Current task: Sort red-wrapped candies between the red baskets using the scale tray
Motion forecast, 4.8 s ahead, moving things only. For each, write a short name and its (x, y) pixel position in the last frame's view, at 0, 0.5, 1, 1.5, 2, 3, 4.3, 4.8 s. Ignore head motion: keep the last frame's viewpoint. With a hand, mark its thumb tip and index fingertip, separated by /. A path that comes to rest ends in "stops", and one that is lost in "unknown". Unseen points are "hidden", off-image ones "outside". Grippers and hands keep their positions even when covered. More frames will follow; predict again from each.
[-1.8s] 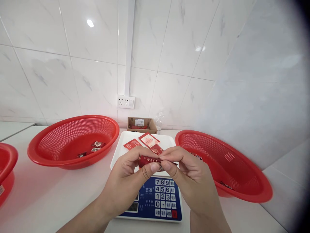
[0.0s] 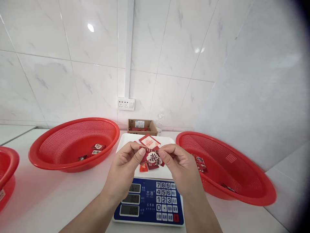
dark red Sweet Sugar candy packet: (153, 159) (151, 156) (154, 152) (152, 149) (153, 154) (153, 159) (154, 159) (156, 156)
left hand: (147, 147)/(145, 153) (145, 145)/(143, 152) (149, 147)/(147, 145) (148, 147)/(147, 142) (148, 146)/(149, 154) (151, 149)/(149, 164) (152, 152)/(147, 174) (155, 155)/(152, 170)
right hand: (159, 149)/(159, 157) (156, 148)/(157, 156) (162, 144)/(162, 152) (154, 153)/(152, 163) (149, 157)/(152, 171) (158, 147)/(158, 162) (161, 148)/(161, 165) (159, 151)/(154, 167)

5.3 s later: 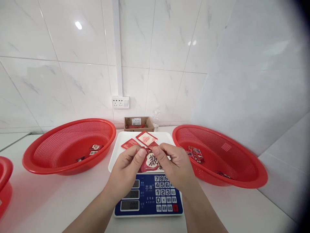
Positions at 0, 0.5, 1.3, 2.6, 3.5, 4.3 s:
dark red Sweet Sugar candy packet: (151, 160) (155, 152) (152, 148) (193, 141) (180, 142) (182, 142)
round red plastic basket: (70, 146) (70, 146) (70, 146) (83, 145) hidden (68, 144)
few red-and-white wrapped candies: (92, 151) (92, 151) (92, 151) (100, 151) hidden hidden
left hand: (147, 148)/(142, 166) (151, 150)/(145, 164) (148, 149)/(146, 154) (54, 149)/(26, 149) unknown
right hand: (153, 145)/(163, 164) (159, 139)/(166, 157) (150, 145)/(149, 148) (189, 135)/(180, 138) (174, 137)/(167, 137) (177, 137)/(170, 137)

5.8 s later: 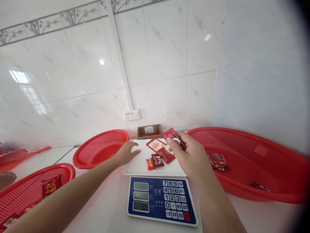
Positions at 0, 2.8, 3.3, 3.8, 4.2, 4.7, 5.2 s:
dark red Sweet Sugar candy packet: (175, 139) (175, 140) (175, 139) (169, 142) (155, 156) (142, 155) (142, 159)
handful of small red candies: (158, 160) hidden (139, 137) (115, 151) (96, 162) stops
right hand: (168, 137)/(166, 139) (169, 137)/(168, 140) (169, 137)/(168, 141) (163, 140)/(162, 140) (153, 159)/(150, 144) (153, 154)/(151, 146) (154, 158)/(152, 152)

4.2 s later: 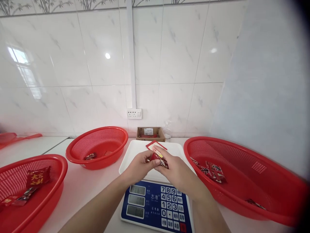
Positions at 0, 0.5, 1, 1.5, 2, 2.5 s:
dark red Sweet Sugar candy packet: (158, 159) (141, 156) (141, 160) (141, 160) (146, 160) (142, 162)
cream packet with red border: (156, 147) (156, 147) (156, 147) (153, 152) (155, 158) (153, 159)
left hand: (163, 159)/(164, 161) (141, 151)/(142, 145) (143, 164)/(146, 163) (142, 165)/(148, 163) (151, 171)/(155, 167) (147, 164)/(151, 153)
right hand: (155, 163)/(153, 146) (155, 157)/(153, 148) (154, 161)/(152, 154) (155, 160)/(154, 153) (157, 170)/(156, 168) (166, 184)/(163, 171)

